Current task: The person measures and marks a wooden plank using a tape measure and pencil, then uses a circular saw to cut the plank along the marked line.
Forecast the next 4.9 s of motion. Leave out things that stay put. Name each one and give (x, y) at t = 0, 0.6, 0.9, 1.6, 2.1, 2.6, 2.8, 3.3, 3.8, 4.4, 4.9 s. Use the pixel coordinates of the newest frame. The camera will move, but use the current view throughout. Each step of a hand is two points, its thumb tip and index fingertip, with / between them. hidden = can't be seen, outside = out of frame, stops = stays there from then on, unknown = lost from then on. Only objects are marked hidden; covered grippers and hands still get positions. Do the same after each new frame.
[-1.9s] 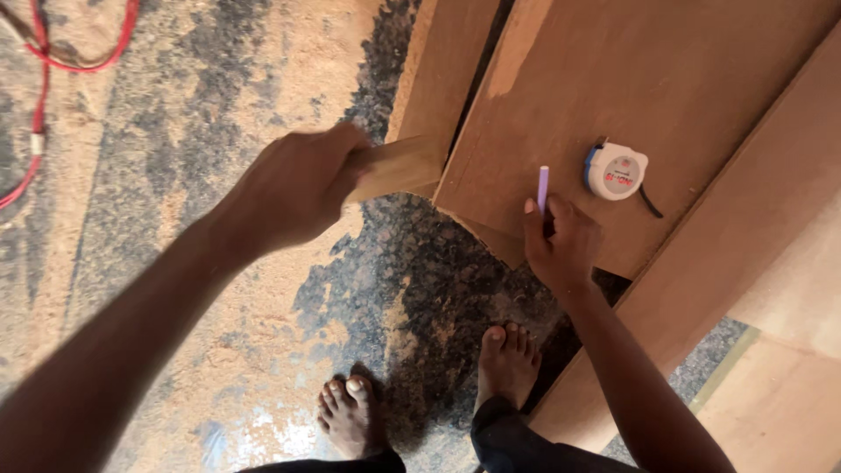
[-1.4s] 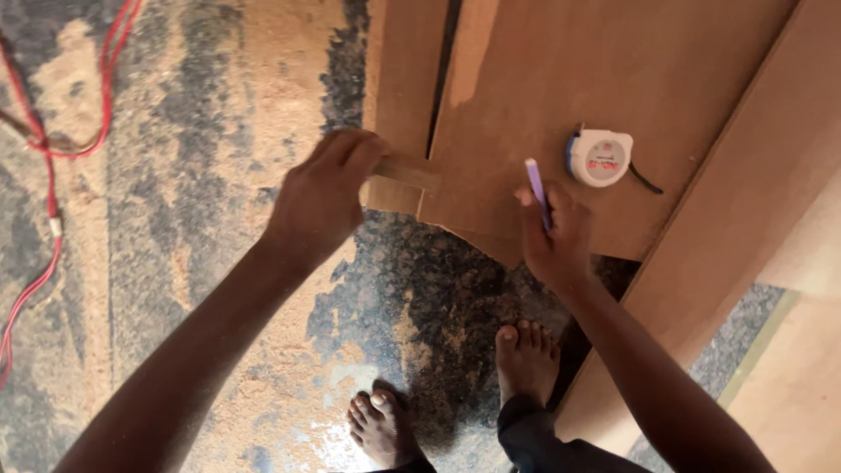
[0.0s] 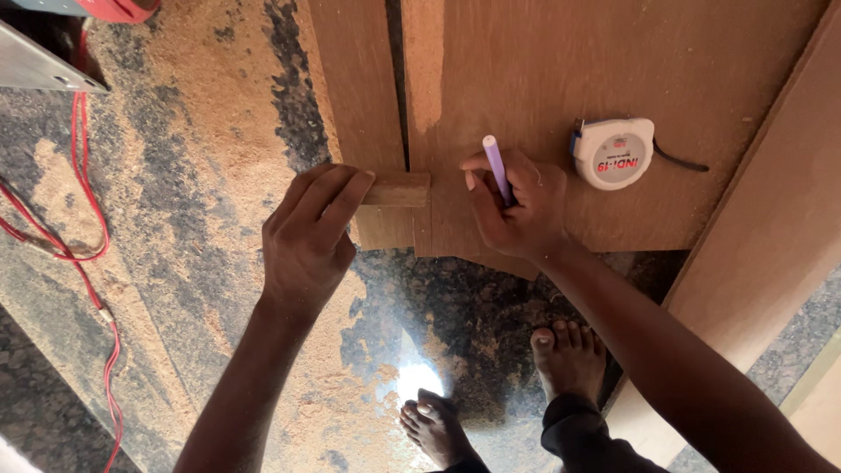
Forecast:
small wooden block: (388, 191) (410, 232) (423, 226) (448, 206) (448, 198) (446, 204) (447, 204) (416, 223) stops
purple pen: (498, 171) (511, 160) (511, 157) (526, 132) (522, 123) (519, 134) (521, 133) (514, 138) (515, 158) (512, 159) (532, 92)
left hand: (337, 199)/(363, 173) (424, 259)/(395, 254) (445, 259)/(405, 244) (441, 259)/(418, 234) (441, 246)/(418, 216) (440, 241)/(421, 217) (440, 244)/(420, 218) (372, 252)/(361, 233) (400, 233)/(373, 201) (406, 226)/(402, 204) (408, 222)/(406, 211)
right hand: (475, 170)/(472, 166) (476, 165)/(473, 164) (474, 169)/(467, 163) (482, 166)/(474, 139) (474, 154)/(471, 133) (467, 162)/(469, 140) (471, 160)/(469, 138) (475, 169)/(466, 148) (492, 166)/(460, 159) (492, 167)/(457, 162) (488, 103)/(465, 101)

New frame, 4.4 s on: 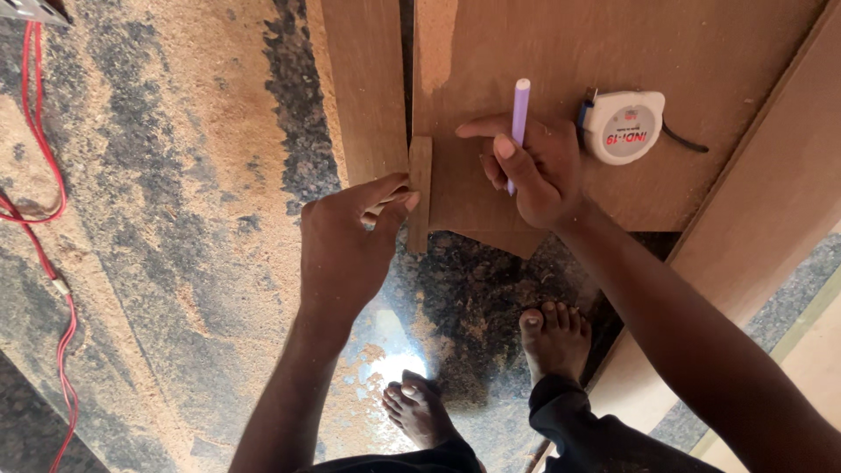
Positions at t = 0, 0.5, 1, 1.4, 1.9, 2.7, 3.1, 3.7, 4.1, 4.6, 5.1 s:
small wooden block: (419, 193) (419, 190) (421, 189) (422, 189) (419, 189) (366, 212) (283, 290) (260, 291) (261, 303) stops
purple pen: (518, 134) (542, 66) (480, 95) (484, 100) (474, 106) (570, 166) (518, 196) (432, 333) stops
white and blue tape measure: (623, 126) (623, 126) (623, 126) (623, 126) (623, 126) (623, 126) (623, 126) (606, 135) (705, 65) (732, 87) (732, 87)
circular saw with black cord: (29, 9) (29, 9) (29, 9) (29, 9) (29, 9) (29, 9) (29, 9) (29, 9) (29, 9) outside outside
left hand: (409, 198)/(404, 175) (411, 193)/(408, 183) (413, 194)/(408, 179) (414, 194)/(410, 183) (411, 195)/(408, 189) (365, 237)/(364, 242) (271, 305)/(270, 300) (275, 303)/(261, 276) (181, 274)/(151, 233) outside outside
right hand: (505, 137)/(466, 132) (504, 69)/(479, 68) (455, 120)/(427, 117) (463, 133)/(435, 128) (457, 134)/(417, 132) (548, 187)/(563, 222) (516, 200)/(539, 206) (590, 147)/(611, 74) (673, 81)/(752, 4) (572, 124)/(617, 67) (570, 122)/(618, 58)

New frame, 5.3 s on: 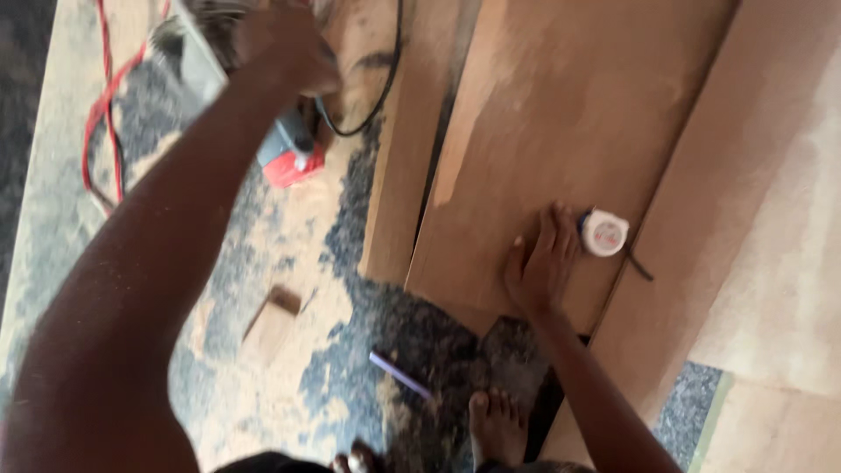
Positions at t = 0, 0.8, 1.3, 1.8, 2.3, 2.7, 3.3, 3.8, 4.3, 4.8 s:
circular saw with black cord: (256, 92) (253, 207) (239, 270) (230, 399) outside (110, 447) (118, 455) outside (378, 394) (559, 362)
left hand: (318, 81)/(305, 52) (293, 253)/(293, 253) (213, 268)/(198, 244) (186, 404)/(164, 387) outside (61, 457)/(56, 450) outside outside (416, 407)/(433, 348) (431, 392)/(466, 348)
right hand: (523, 236)/(547, 208) (527, 257)/(539, 236) (448, 398)/(422, 377) (383, 298)/(403, 294) (383, 331)/(385, 318) (384, 456)/(381, 439) (388, 313)/(410, 283) outside (483, 326)/(442, 339) (691, 319)/(689, 348)

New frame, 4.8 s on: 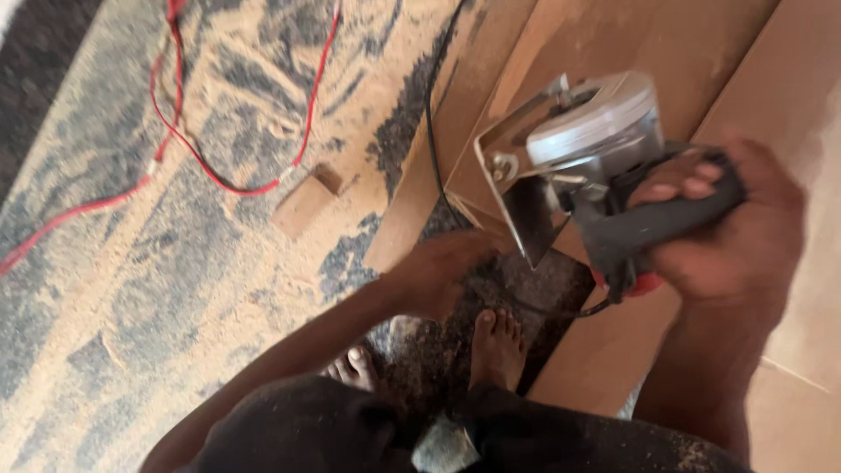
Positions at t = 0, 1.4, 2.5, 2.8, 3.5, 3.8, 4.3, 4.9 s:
circular saw with black cord: (611, 184) (608, 204) (588, 410) (621, 415) (604, 436) (591, 441) (591, 465) (585, 458)
long narrow wooden plank: (440, 138) (440, 138) (400, 211) (395, 167) (341, 227) stops
wide brown plywood sheet: (624, 53) (624, 53) (624, 53) (624, 53) (557, 182) (558, 180) (548, 192) (536, 200)
left hand: (449, 280)/(493, 238) (337, 212)/(346, 210) (367, 285)/(401, 275) (422, 192)/(409, 193) (472, 153)/(450, 148) (471, 151)/(460, 132) (463, 171)/(452, 163) (444, 192)/(432, 182)
right hand: (740, 131)/(730, 167) (700, 245)/(715, 264) (675, 471)/outside outside outside outside outside outside

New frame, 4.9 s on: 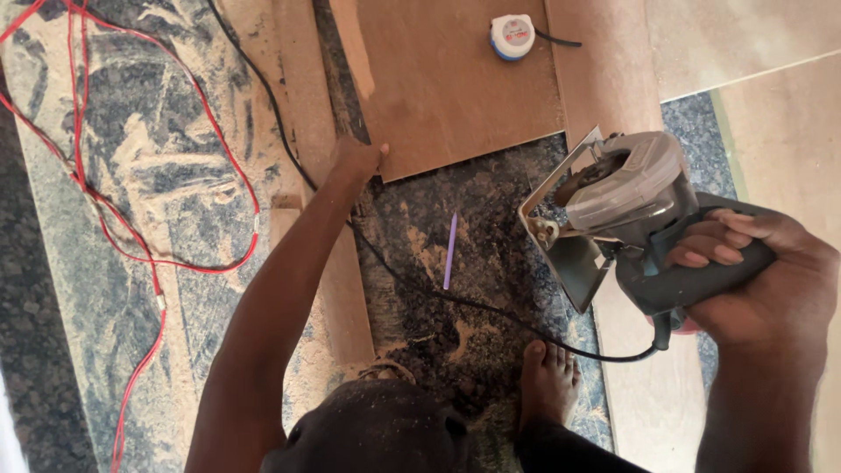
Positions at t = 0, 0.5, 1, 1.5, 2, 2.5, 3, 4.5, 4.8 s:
circular saw with black cord: (635, 221) (534, 230) (431, 212) (418, 198) stops
wide brown plywood sheet: (453, 81) (444, 97) stops
left hand: (387, 145)/(374, 146) (369, 285)/(367, 271) (365, 371)/(364, 329) (389, 352)/(390, 328) (395, 340)/(391, 331) stops
right hand: (746, 221)/(749, 232) (610, 211)/(594, 201) (475, 192)/(466, 182) (447, 181)/(451, 188) (453, 189)/(453, 192) (454, 190)/(455, 192) (449, 188)/(451, 190) stops

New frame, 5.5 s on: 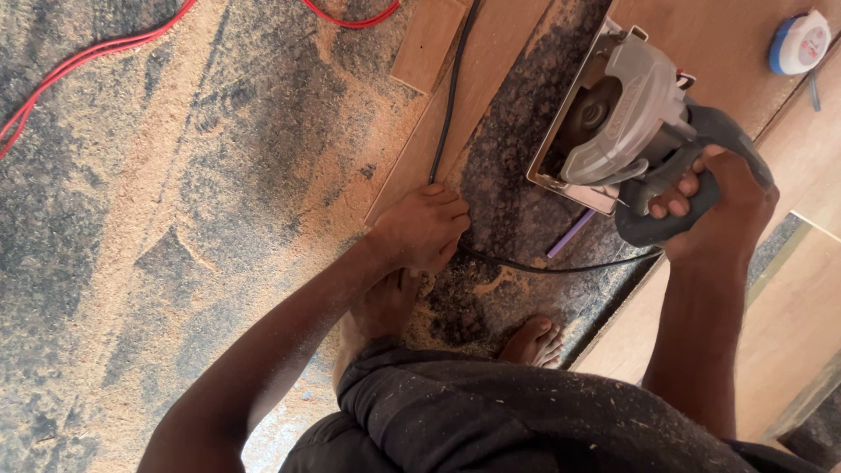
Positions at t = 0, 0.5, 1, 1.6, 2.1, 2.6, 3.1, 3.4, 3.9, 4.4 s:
circular saw with black cord: (639, 131) (639, 129) (640, 127) (642, 121) (644, 118) (645, 115) (647, 111) (649, 108) stops
right hand: (717, 152)/(704, 166) (719, 148)/(706, 160) (719, 147)/(708, 161) (721, 141)/(709, 156) (723, 145)/(712, 151) (724, 142)/(712, 150) (728, 136)/(716, 144) (729, 135)/(719, 144) (731, 132)/(720, 140) (736, 128)/(722, 136)

